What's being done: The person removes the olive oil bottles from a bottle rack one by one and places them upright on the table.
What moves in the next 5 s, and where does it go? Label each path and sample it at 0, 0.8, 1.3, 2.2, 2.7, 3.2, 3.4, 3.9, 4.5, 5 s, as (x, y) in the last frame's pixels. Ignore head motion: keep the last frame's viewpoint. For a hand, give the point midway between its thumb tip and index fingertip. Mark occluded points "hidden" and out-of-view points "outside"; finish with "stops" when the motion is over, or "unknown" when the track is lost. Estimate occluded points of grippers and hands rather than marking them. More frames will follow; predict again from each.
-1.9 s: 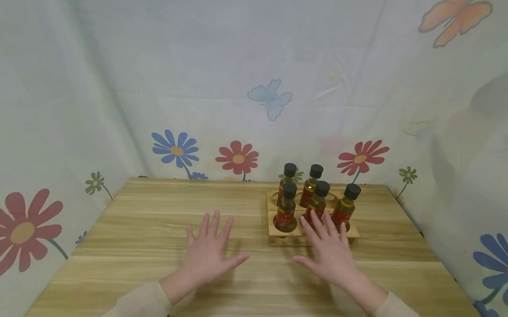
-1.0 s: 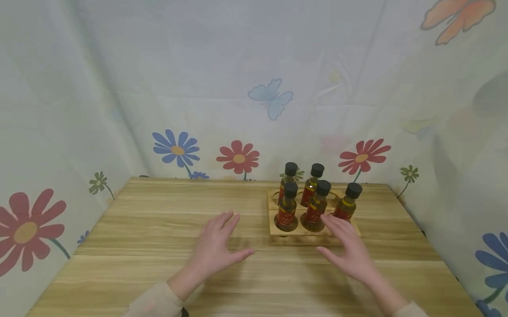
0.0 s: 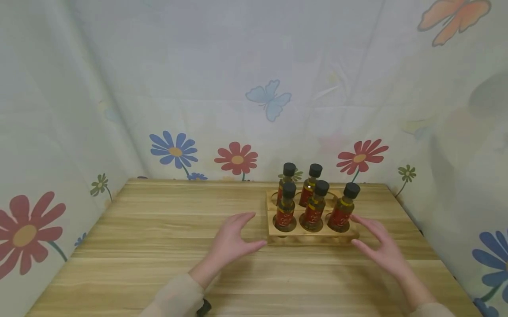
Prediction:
olive oil bottle with red label and black cap: (286, 209) (286, 209) (286, 209) (286, 209) (286, 209) (286, 208) (286, 208) (284, 206) (275, 191) (251, 191)
left hand: (256, 225) (267, 215) (275, 209) (283, 197) (284, 190) (285, 188) (285, 188) (282, 185) (268, 167) (246, 166)

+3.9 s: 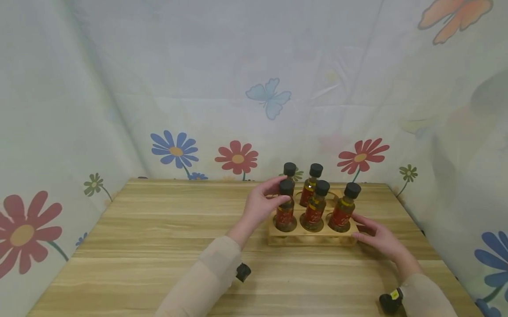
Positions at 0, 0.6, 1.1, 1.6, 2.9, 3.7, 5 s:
olive oil bottle with red label and black cap: (285, 206) (275, 191) (251, 191) (229, 192) (212, 198) stops
left hand: (283, 185) (269, 167) (247, 166) (225, 169) (207, 175) (201, 173) (204, 171)

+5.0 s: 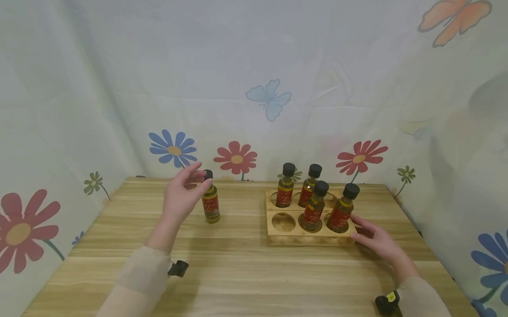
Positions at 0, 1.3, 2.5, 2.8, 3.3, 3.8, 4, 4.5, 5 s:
left hand: (203, 171) (256, 191) (301, 200) (307, 197) (316, 192) (316, 186) stops

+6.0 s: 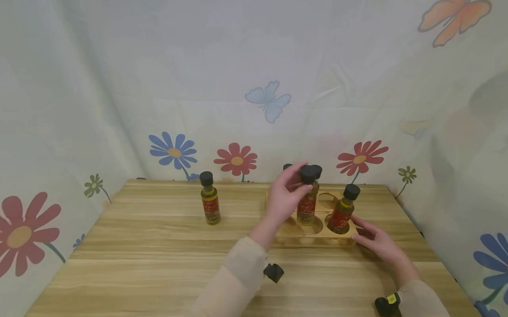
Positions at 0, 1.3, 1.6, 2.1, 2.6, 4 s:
olive oil bottle with red label and black cap: (307, 197) (271, 201) (261, 203) (244, 208) (227, 212) (192, 208)
left hand: (304, 173) (266, 178) (256, 180) (239, 185) (222, 189) (184, 186)

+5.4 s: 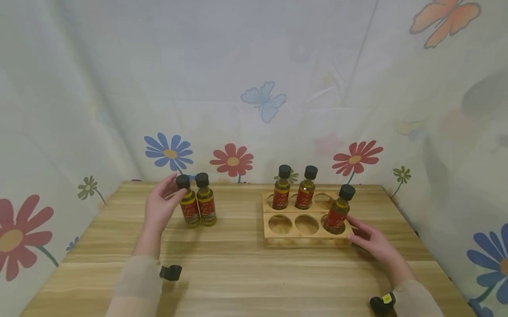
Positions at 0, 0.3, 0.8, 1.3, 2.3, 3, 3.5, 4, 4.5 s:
left hand: (179, 180) (178, 183) (174, 189) (183, 196) (228, 210) (266, 214) (286, 210) (308, 203) (327, 200)

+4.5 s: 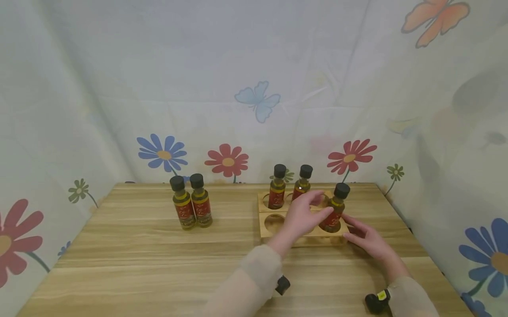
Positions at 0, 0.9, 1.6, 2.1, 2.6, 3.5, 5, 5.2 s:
olive oil bottle with red label and black cap: (334, 210) (334, 210) (334, 210) (334, 209) (335, 210) (335, 205) (308, 206) (300, 206)
left hand: (322, 199) (331, 192) (331, 190) (334, 193) (333, 194) (331, 186) (304, 186) (296, 185)

